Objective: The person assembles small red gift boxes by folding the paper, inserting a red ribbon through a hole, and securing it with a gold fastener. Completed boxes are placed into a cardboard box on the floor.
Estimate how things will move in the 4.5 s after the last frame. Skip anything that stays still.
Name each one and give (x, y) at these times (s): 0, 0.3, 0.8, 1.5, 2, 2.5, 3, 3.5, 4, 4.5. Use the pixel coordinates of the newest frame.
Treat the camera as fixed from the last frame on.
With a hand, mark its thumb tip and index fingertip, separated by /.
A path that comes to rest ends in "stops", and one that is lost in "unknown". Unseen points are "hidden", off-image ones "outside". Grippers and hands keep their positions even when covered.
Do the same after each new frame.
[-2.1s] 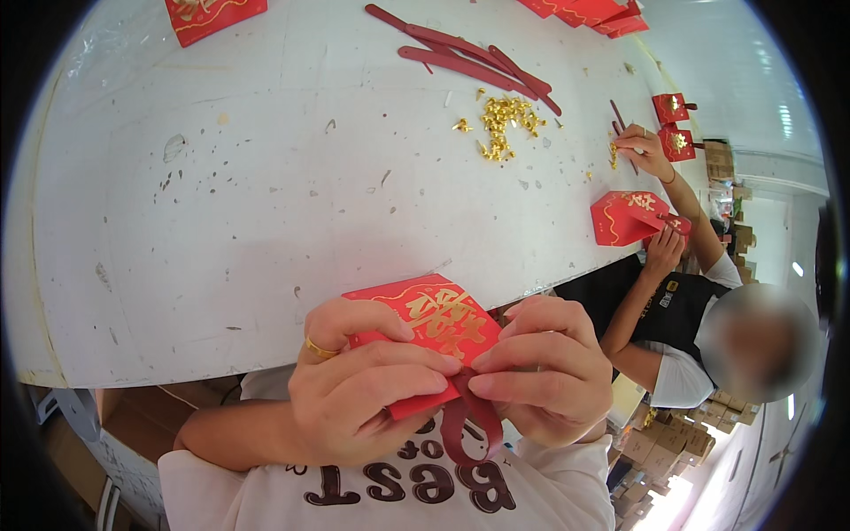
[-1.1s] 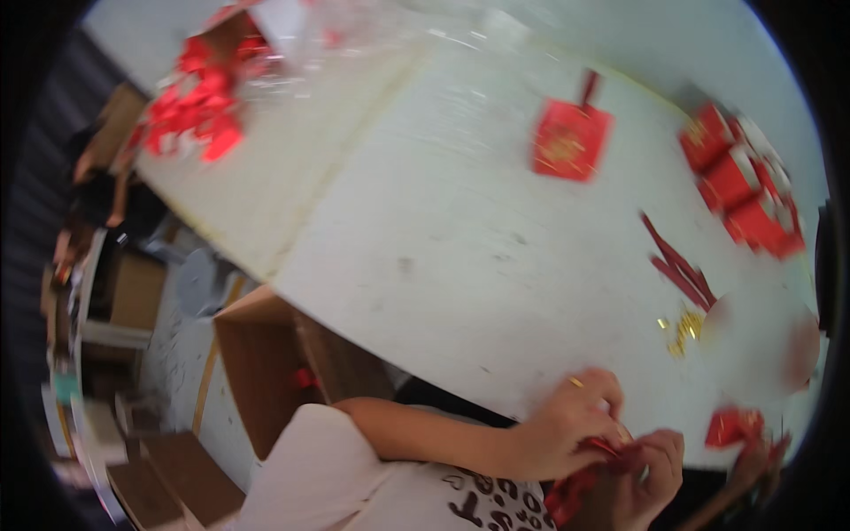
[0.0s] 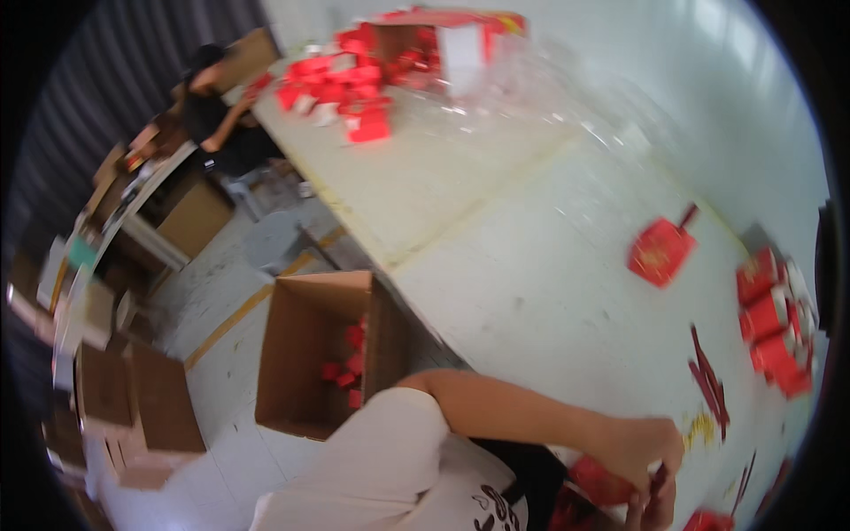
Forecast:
red gift box with gold lettering: (606, 481) (632, 486) (628, 458) (644, 259) (646, 240) (469, 130) (504, 128) (526, 155) stops
left hand: (636, 498)/(646, 493) (641, 500)/(644, 477) (656, 466)/(650, 442) (648, 246)/(649, 229) (651, 212)/(647, 211) (465, 99)/(457, 97) (502, 120)/(481, 107) (602, 436)/(645, 386) (609, 504)/(668, 478) (597, 525)/(664, 511)
right hand: (633, 496)/(655, 469) (616, 486)/(633, 481) (628, 456)/(645, 446) (666, 383)/(702, 363) (678, 384)/(698, 368) (681, 495)/(697, 489) outside outside (483, 530)/(482, 530) outside

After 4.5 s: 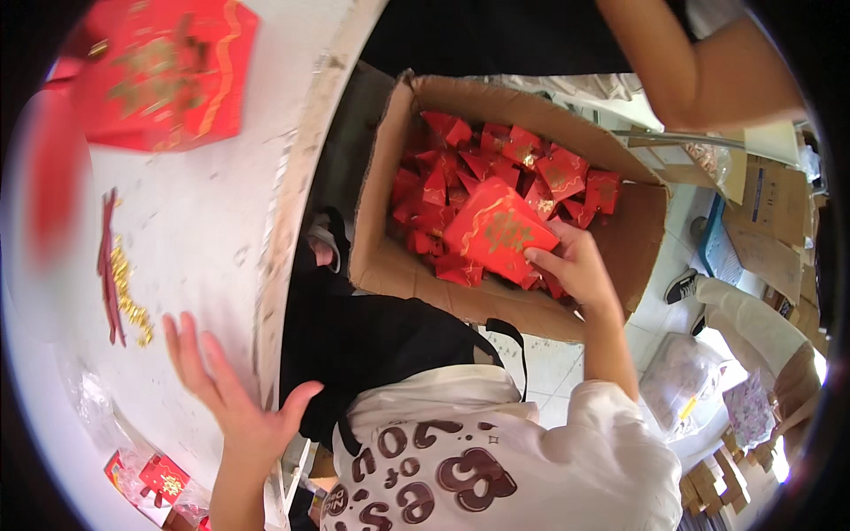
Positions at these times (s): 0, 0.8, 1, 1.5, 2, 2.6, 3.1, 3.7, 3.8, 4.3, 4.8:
red gift box with gold lettering: (499, 232) (185, 447) (185, 449) (175, 442) (176, 443) (177, 445) (175, 448) (174, 447) (175, 446) (170, 438) (194, 463)
dark red ribbon strap: hidden (138, 422) (142, 430) (148, 428) (150, 429) (153, 429) (149, 431) (148, 430) (148, 429) (145, 424) (165, 446)
left hand: (313, 383)/(200, 331) (177, 447)/(154, 430) (184, 454)/(157, 439) (207, 453)/(163, 451) (201, 456)/(161, 452) (206, 451)/(166, 450) (200, 450)/(165, 451) (194, 448)/(157, 455) (193, 447)/(157, 454) (189, 446)/(159, 450) (195, 455)/(183, 453)
right hand: (526, 256)/(525, 233) (164, 430)/(134, 420) (170, 439)/(147, 437) (182, 449)/(168, 438) (184, 442)/(169, 434) (181, 449)/(170, 438) (178, 450)/(166, 444) (176, 444)/(170, 441) (175, 442)/(169, 441) (184, 436)/(169, 447) (170, 454)/(169, 448)

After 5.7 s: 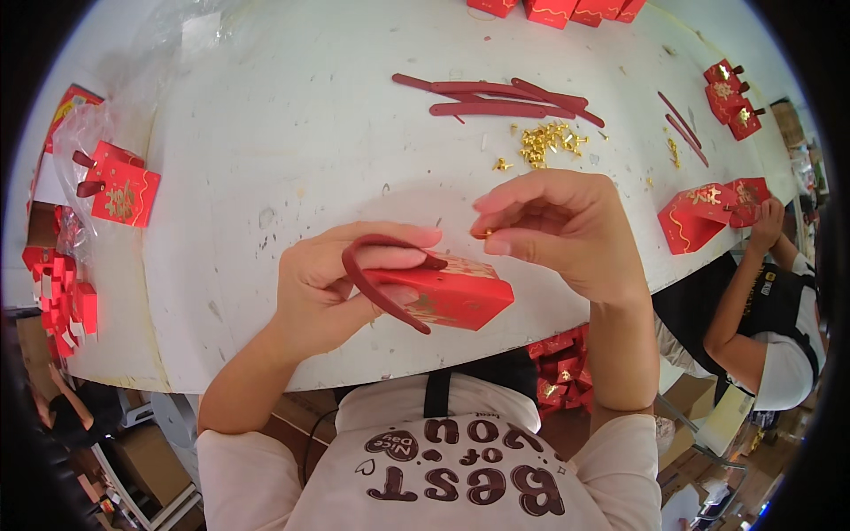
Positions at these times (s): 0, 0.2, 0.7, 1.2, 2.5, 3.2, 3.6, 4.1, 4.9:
red gift box with gold lettering: (449, 292) (457, 287) (474, 274) (480, 269) (459, 295) (446, 307) (443, 306) (450, 312) (456, 317)
dark red ribbon strap: (372, 272) (379, 266) (414, 271) (415, 266) (402, 334) (386, 353) (386, 324) (399, 383) (401, 381)
small gold fastener: (487, 234) (519, 319) (475, 326) (441, 332) hidden hidden (447, 317) hidden hidden
left hand: (409, 294)/(427, 263) (413, 287)/(428, 255) (425, 273)/(437, 253) (426, 272)/(437, 257) (391, 340)/(423, 333) (395, 328)/(424, 311) (420, 304)/(438, 299) (419, 363)/(440, 345) (446, 365)/(450, 339)
right hand: (490, 242)/(483, 222) (511, 330)/(518, 296) (444, 365)/(444, 356) (437, 347)/(448, 332) (455, 341)/(485, 313) (445, 361)/(472, 325) (448, 351)/(473, 317) (447, 359)/(471, 324) (455, 368)/(473, 337)

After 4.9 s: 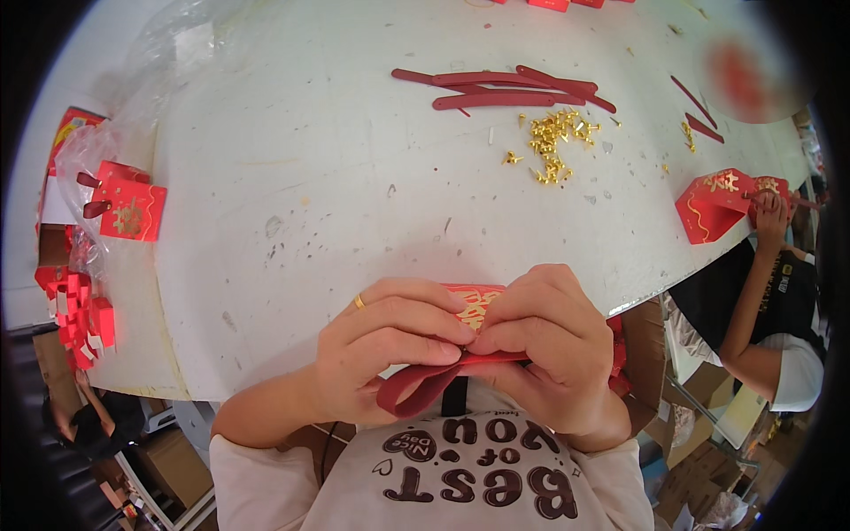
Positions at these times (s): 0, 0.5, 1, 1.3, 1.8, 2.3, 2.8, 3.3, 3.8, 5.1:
red gift box with gold lettering: (470, 319) (450, 314) (390, 327) (353, 313) (295, 269) (182, 213) stops
red gift box with gold lettering: hidden hidden hidden hidden hidden hidden hidden (559, 313) (642, 368) (529, 303)
dark red ribbon strap: (414, 388) (409, 377) (338, 345) (313, 306) (152, 212) (112, 209) (130, 196) stops
dark red ribbon strap: hidden hidden hidden hidden hidden hidden hidden hidden (615, 349) (525, 319)
small gold fastener: hidden hidden hidden hidden hidden hidden hidden hidden (641, 352) (541, 290)
left hand: (458, 371)/(460, 347) (435, 369)/(420, 330) (406, 347)/(422, 331) (383, 341)/(401, 312) (164, 235)/(214, 202) (215, 212)/(178, 165) (521, 317)/(558, 251) (498, 326)/(543, 256) (605, 400)/(625, 309) (502, 291)/(549, 257)
right hand: (468, 374)/(485, 344) (465, 367)/(475, 334) (441, 356)/(459, 332) (420, 340)/(437, 329) (445, 353)/(486, 325) (550, 369)/(558, 367) (554, 337)/(571, 337) (551, 313)/(574, 309) (606, 371)/(666, 395) (547, 298)/(566, 287)

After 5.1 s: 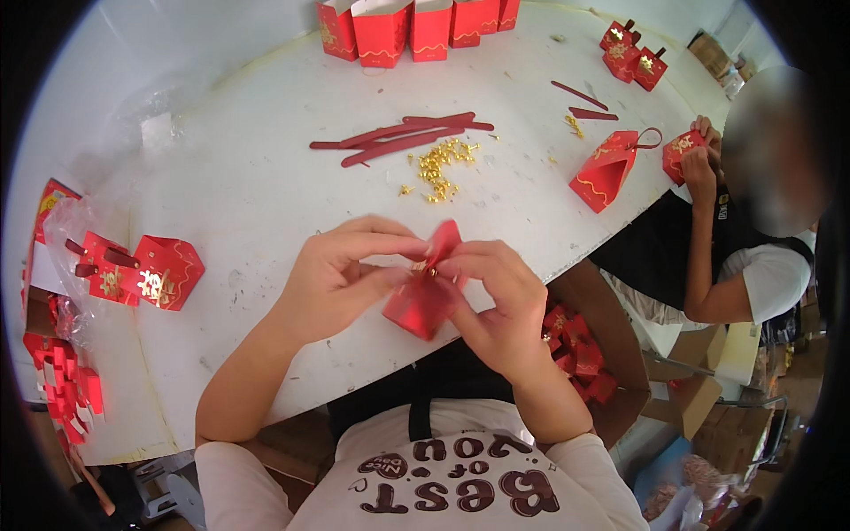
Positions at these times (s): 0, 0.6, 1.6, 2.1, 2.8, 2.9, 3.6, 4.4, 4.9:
red gift box with gold lettering: (425, 285) (460, 282) (452, 285) (438, 285) (406, 301) (407, 290) (404, 286) (402, 283) (379, 292)
dark red ribbon strap: (425, 299) (506, 285) (498, 286) (490, 293) (408, 324) (408, 313) (389, 313) (378, 256) (391, 283)
small gold fastener: (432, 272) hidden hidden hidden (418, 292) (421, 283) (408, 289) hidden hidden
left hand: (401, 282)/(426, 243) (459, 289)/(460, 264) (443, 281)/(442, 268) (436, 285)/(434, 275) (384, 289)/(395, 284) (386, 290)/(399, 274) (398, 328)/(387, 264) (384, 286)/(382, 269) (351, 272)/(368, 255)
right hand: (444, 282)/(448, 263) (491, 303)/(488, 263) (484, 299)/(482, 257) (462, 309)/(466, 264) (431, 299)/(427, 279) (429, 295)/(431, 282) (410, 301)/(423, 284) (391, 296)/(401, 278) (457, 298)/(457, 284)

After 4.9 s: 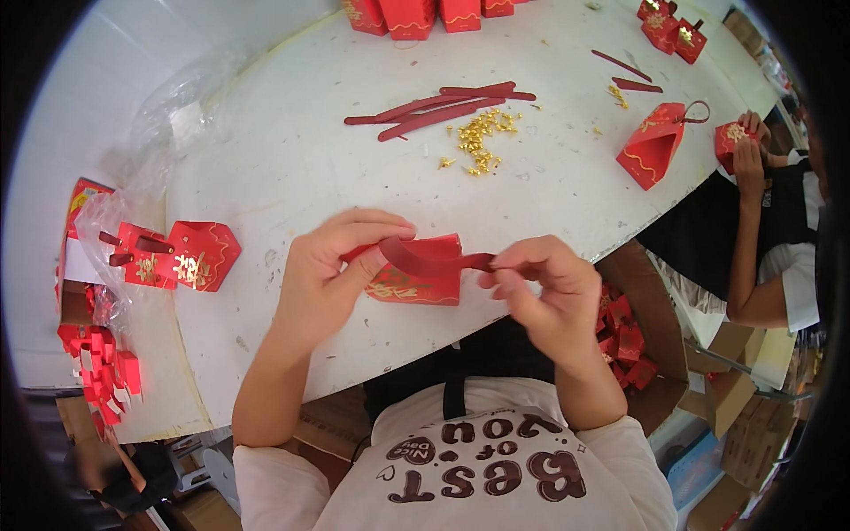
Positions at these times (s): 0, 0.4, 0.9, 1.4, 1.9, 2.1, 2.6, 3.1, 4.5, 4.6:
red gift box with gold lettering: (416, 271) (415, 273) (411, 302) (411, 309) (383, 296) (379, 281) (385, 279) (391, 285) (403, 298) (404, 300)
dark red ribbon strap: (428, 262) (375, 284) (348, 310) (349, 312) (337, 316) (333, 316) (349, 322) (353, 324) (358, 352) (358, 354)
small gold fastener: hidden (500, 258) (400, 297) (401, 300) (383, 301) (384, 295) (392, 309) (394, 312) (434, 316) (443, 318)
left hand: (385, 251)/(404, 232) (380, 258)/(388, 250) (367, 296)/(363, 296) (371, 304)/(362, 301) (353, 300)/(362, 268) (365, 339)/(363, 273) (363, 310)/(373, 270) (387, 311)/(382, 268) (385, 318)/(384, 285) (387, 321)/(383, 286)
right hand: (498, 277)/(497, 263) (504, 262)/(494, 239) (423, 296)/(406, 291) (410, 302)/(394, 293) (402, 313)/(392, 300) (399, 306)/(388, 294) (406, 313)/(393, 301) (406, 317)/(397, 306) (430, 324)/(431, 311) (440, 325)/(442, 313)

